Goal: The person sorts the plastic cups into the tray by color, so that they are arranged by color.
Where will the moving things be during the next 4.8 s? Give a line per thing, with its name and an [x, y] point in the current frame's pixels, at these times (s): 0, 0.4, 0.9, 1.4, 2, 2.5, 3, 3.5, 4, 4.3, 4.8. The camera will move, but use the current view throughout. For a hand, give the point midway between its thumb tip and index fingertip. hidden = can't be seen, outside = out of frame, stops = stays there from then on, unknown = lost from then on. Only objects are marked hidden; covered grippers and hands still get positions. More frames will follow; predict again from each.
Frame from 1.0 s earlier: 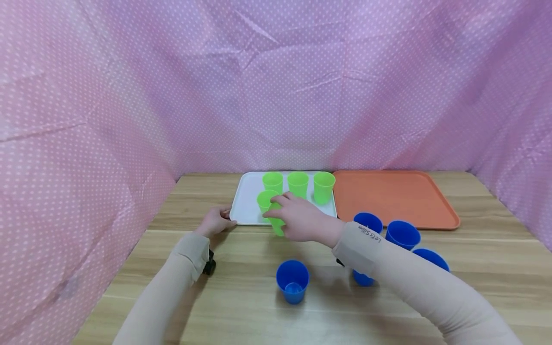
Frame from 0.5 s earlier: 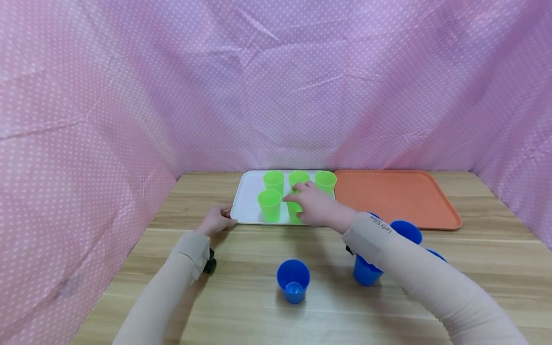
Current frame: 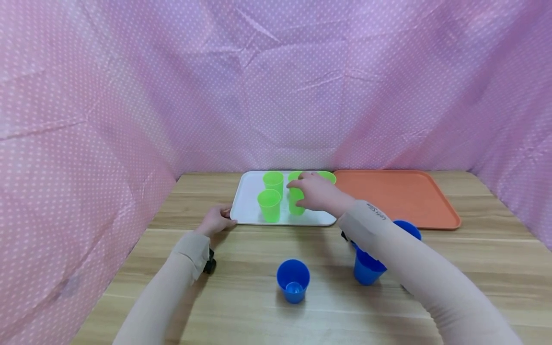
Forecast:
blue plastic cup: [374, 226] [374, 226] [374, 226] [374, 226] [374, 226] [374, 226] [374, 226] [374, 226] [373, 231] [375, 221] [370, 173]
right hand: [291, 198] [291, 198] [288, 201] [291, 200] [299, 192] [326, 195] [354, 214] [359, 228] [361, 230] [364, 221] [363, 169]

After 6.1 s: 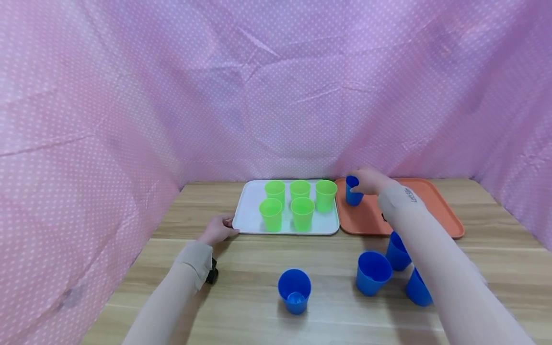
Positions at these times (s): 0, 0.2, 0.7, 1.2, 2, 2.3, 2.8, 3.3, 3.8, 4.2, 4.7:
blue plastic cup: [397, 253] [397, 253] [397, 253] [397, 253] [397, 253] [397, 253] [397, 253] [397, 253] [397, 253] [402, 248] [402, 243]
right hand: [349, 182] [347, 184] [347, 183] [346, 165] [384, 205] [394, 221] [396, 239] stops

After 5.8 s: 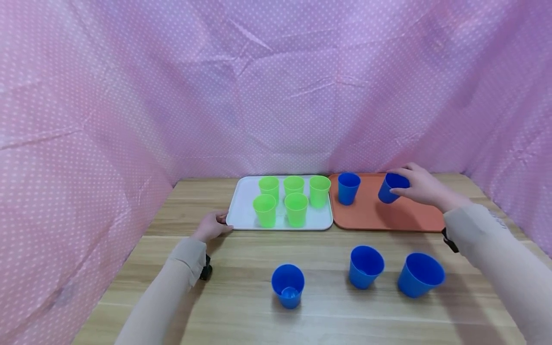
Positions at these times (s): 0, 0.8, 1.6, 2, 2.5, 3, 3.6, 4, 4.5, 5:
blue plastic cup: [392, 188] [381, 189] stops
right hand: [391, 182] [381, 183] [378, 183] [380, 182] [380, 185] [393, 189] [411, 200] [414, 230] [411, 259] [411, 278]

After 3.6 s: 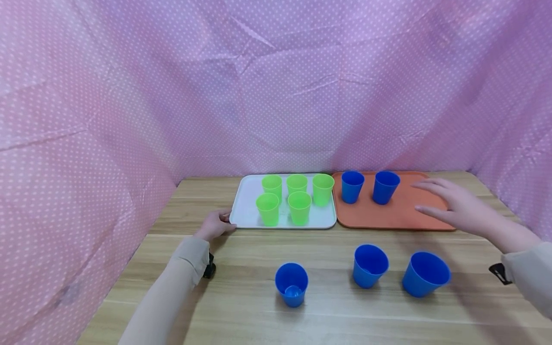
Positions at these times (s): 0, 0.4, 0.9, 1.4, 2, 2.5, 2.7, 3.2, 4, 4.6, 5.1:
blue plastic cup: [425, 274] [425, 274] [425, 274] [425, 274] [426, 275] [431, 253] [432, 244] [440, 214] [434, 192] [425, 192] [419, 192]
right hand: [416, 199] [419, 229] [416, 259] [416, 278] [417, 278] [426, 254] [430, 243] [441, 212] [435, 187] [427, 184] [420, 185]

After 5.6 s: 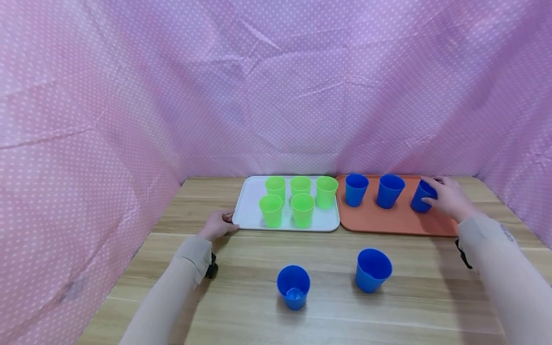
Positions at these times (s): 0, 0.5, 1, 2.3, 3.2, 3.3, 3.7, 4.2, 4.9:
right hand: [425, 189] [426, 190] [423, 189] [384, 208] [357, 255] [358, 260] [357, 268] [362, 276] [362, 269]

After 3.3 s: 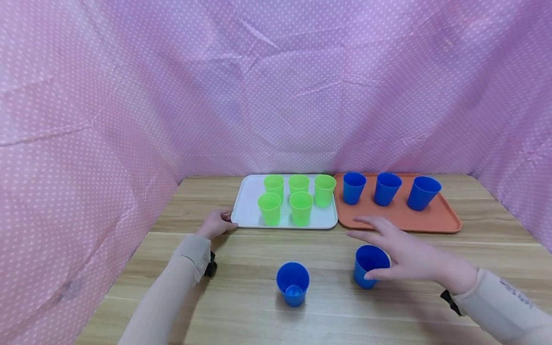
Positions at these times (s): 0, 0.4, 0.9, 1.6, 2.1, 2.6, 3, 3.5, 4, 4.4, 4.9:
blue plastic cup: [371, 266] [371, 266] [371, 266] [369, 262] [371, 231] [369, 204] [365, 204] [360, 209] stops
right hand: [356, 256] [356, 264] [360, 273] [360, 265] [365, 227] [365, 200] [360, 198] [354, 205] [353, 207] [355, 206] [353, 200]

